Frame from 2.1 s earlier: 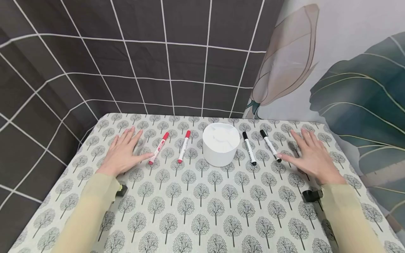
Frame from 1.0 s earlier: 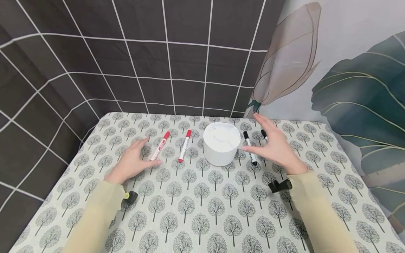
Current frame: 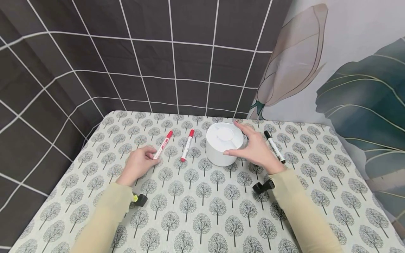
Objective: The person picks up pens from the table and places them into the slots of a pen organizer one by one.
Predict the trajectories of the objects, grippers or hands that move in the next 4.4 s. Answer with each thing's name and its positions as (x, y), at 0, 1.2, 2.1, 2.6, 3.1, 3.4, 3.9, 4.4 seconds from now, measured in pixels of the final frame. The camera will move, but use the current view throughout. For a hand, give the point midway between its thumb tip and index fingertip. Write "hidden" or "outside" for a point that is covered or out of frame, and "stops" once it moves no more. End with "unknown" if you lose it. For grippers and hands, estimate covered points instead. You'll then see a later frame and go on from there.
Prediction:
red-capped marker with red label: (163, 145) (168, 129) (196, 119) (210, 127) (213, 128) stops
left hand: (160, 157) (159, 140) (186, 113) (208, 116) (201, 115) (191, 128) (188, 148) (189, 153)

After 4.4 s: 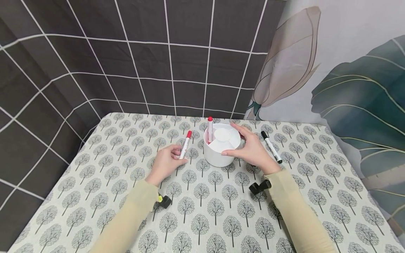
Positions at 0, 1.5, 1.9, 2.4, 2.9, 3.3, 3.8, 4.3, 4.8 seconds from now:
red-capped marker with red label: (210, 129) (210, 129) (210, 129) (210, 129) (210, 129) (210, 129) (221, 121) (231, 123) (233, 123)
red-capped white marker: (185, 146) (173, 120) (184, 117) (198, 123) (203, 131) (206, 132) (216, 122) (227, 122) (229, 122)
left hand: (186, 154) (163, 124) (172, 116) (188, 115) (201, 120) (206, 128) (211, 142) (218, 140) (219, 139)
right hand: (230, 137) (230, 137) (230, 137) (230, 137) (230, 137) (230, 137) (249, 135) (274, 137) (279, 150)

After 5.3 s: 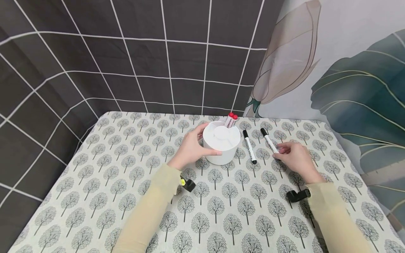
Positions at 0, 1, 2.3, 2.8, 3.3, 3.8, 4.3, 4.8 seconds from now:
black-capped white marker: (270, 143) (280, 121) (242, 126) (235, 141) stops
right hand: (279, 151) (300, 124) (252, 115) (255, 114) (270, 116) (268, 129) (260, 145) (254, 153)

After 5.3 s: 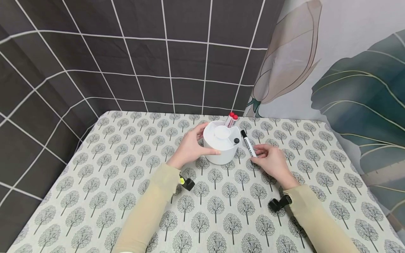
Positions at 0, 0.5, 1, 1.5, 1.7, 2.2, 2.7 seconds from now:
black-capped white marker: (249, 145) (251, 147) (254, 139) (262, 133) (266, 131) (272, 122) (265, 115)
right hand: (256, 154) (259, 153) (266, 146) (277, 136) (281, 132) (290, 118) (283, 105)

